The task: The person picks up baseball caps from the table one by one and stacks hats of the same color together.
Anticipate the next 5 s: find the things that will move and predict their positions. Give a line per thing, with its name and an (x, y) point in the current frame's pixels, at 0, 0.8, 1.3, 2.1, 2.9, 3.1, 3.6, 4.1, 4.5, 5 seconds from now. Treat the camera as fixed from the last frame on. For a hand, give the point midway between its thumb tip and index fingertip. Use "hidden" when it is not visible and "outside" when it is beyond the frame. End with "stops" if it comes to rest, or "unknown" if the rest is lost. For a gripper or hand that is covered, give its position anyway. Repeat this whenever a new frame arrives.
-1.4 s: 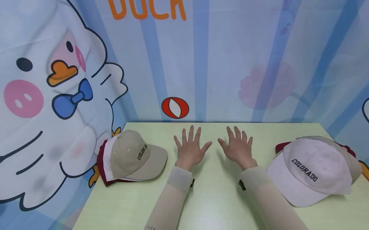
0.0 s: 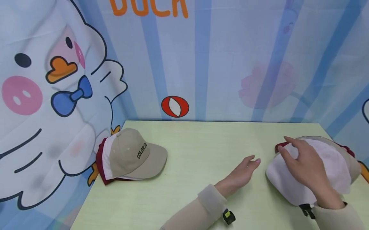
white COLORADO baseball cap: (314, 169) (306, 170) (306, 170) (294, 165) (257, 157) (248, 157) (231, 159) (224, 162) (219, 161) (214, 156)
left hand: (252, 154) (258, 160) (261, 161) (256, 161) (223, 137) (218, 129) (218, 132) (213, 132) (209, 129) (203, 127)
right hand: (273, 140) (326, 145) (325, 152) (298, 138) (262, 129) (251, 129) (231, 128) (221, 131) (218, 132) (219, 128)

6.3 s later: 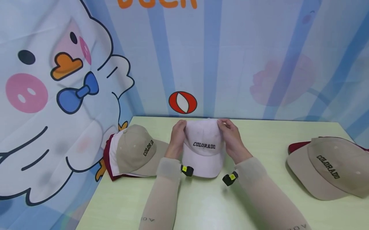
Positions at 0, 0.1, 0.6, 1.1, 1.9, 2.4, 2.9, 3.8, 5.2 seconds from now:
white COLORADO baseball cap: (204, 147) (202, 146) (200, 144) (198, 140) (196, 137) stops
left hand: (186, 123) (186, 122) (184, 120) (182, 119) (181, 120) (181, 119) (188, 116) (151, 123) (136, 125)
right hand: (214, 120) (214, 120) (211, 118) (208, 115) (207, 116) (210, 118) (215, 126) (182, 149) (175, 155)

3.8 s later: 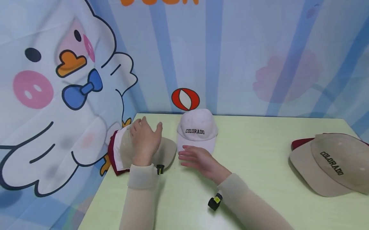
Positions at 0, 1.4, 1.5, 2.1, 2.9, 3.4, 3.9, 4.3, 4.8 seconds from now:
beige COLORADO baseball cap: (147, 150) (150, 145) (151, 143) (158, 141) (192, 148) (211, 161) (221, 160) (226, 154) (233, 148)
left hand: (154, 120) (139, 122) (140, 120) (149, 113) (191, 119) (214, 129) (219, 128) (219, 124) (219, 118)
right hand: (185, 146) (178, 151) (177, 152) (182, 150) (208, 123) (216, 127) (224, 126) (231, 123) (241, 118)

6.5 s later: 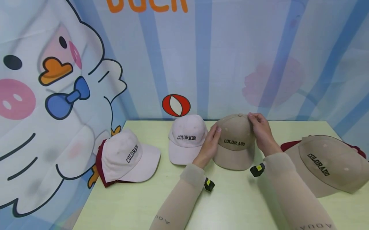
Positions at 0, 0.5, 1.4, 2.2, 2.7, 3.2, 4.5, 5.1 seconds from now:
white COLORADO baseball cap: (130, 157) (130, 157) (130, 157) (130, 157) (130, 157) (130, 157) (133, 156) (137, 152)
left hand: (217, 123) (216, 126) (215, 127) (212, 128) (183, 127) (140, 129) (118, 137) (124, 128)
right hand: (243, 114) (242, 113) (240, 116) (227, 120) (198, 137) (170, 157) (159, 167) (162, 164)

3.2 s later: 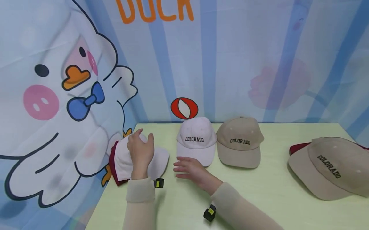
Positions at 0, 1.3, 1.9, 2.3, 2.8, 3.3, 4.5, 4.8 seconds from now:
white COLORADO baseball cap: (138, 159) (143, 156) (147, 151) (152, 147) (167, 150) (185, 160) (200, 169) (198, 169)
left hand: (149, 130) (129, 138) (135, 129) (142, 125) (164, 128) (184, 138) (187, 144) (184, 141)
right hand: (178, 157) (168, 167) (171, 164) (179, 157) (191, 140) (192, 131) (208, 135) (207, 138)

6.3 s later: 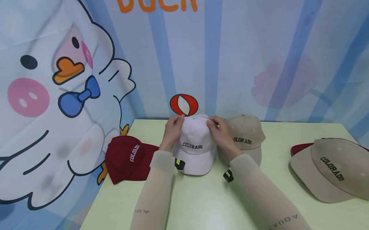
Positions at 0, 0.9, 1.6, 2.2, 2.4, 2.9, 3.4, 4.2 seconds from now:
right hand: (205, 120) (203, 129) (203, 131) unknown

